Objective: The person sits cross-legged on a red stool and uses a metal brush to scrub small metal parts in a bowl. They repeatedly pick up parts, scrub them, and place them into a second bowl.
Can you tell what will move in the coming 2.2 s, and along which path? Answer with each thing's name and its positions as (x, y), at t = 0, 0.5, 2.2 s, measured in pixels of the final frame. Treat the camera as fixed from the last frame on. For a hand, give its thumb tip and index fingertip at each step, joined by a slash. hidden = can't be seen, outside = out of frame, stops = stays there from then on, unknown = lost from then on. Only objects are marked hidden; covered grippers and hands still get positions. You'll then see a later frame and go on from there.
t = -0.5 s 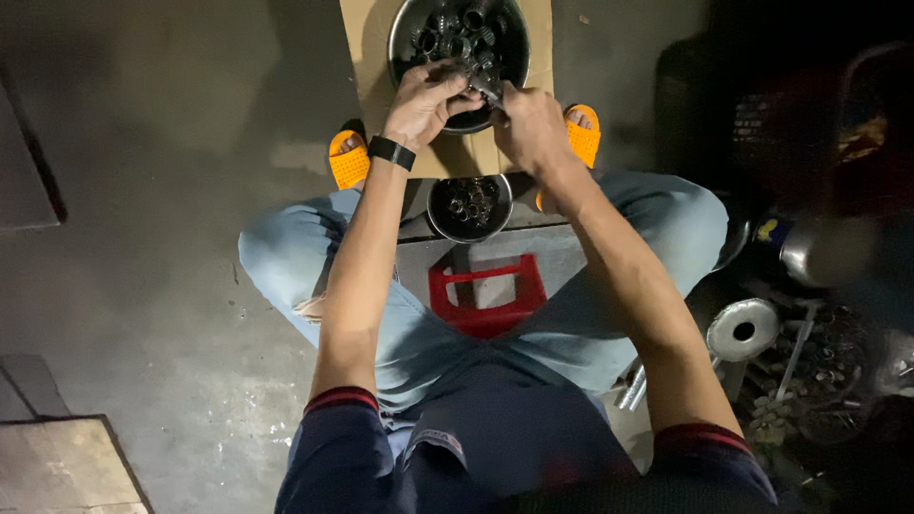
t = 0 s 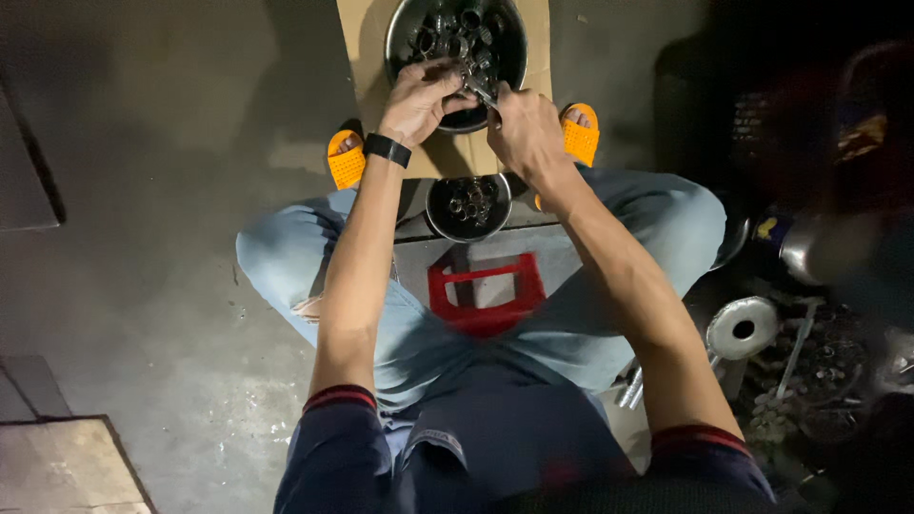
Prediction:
metal hand tool: (487, 97) (643, 69) hidden
small metal part: (457, 74) (438, 55) hidden
left hand: (461, 79)/(464, 68) (450, 49)/(442, 40) (461, 222)/(469, 219)
right hand: (505, 109)/(500, 114) (617, 80)/(611, 71) (596, 110)/(600, 112)

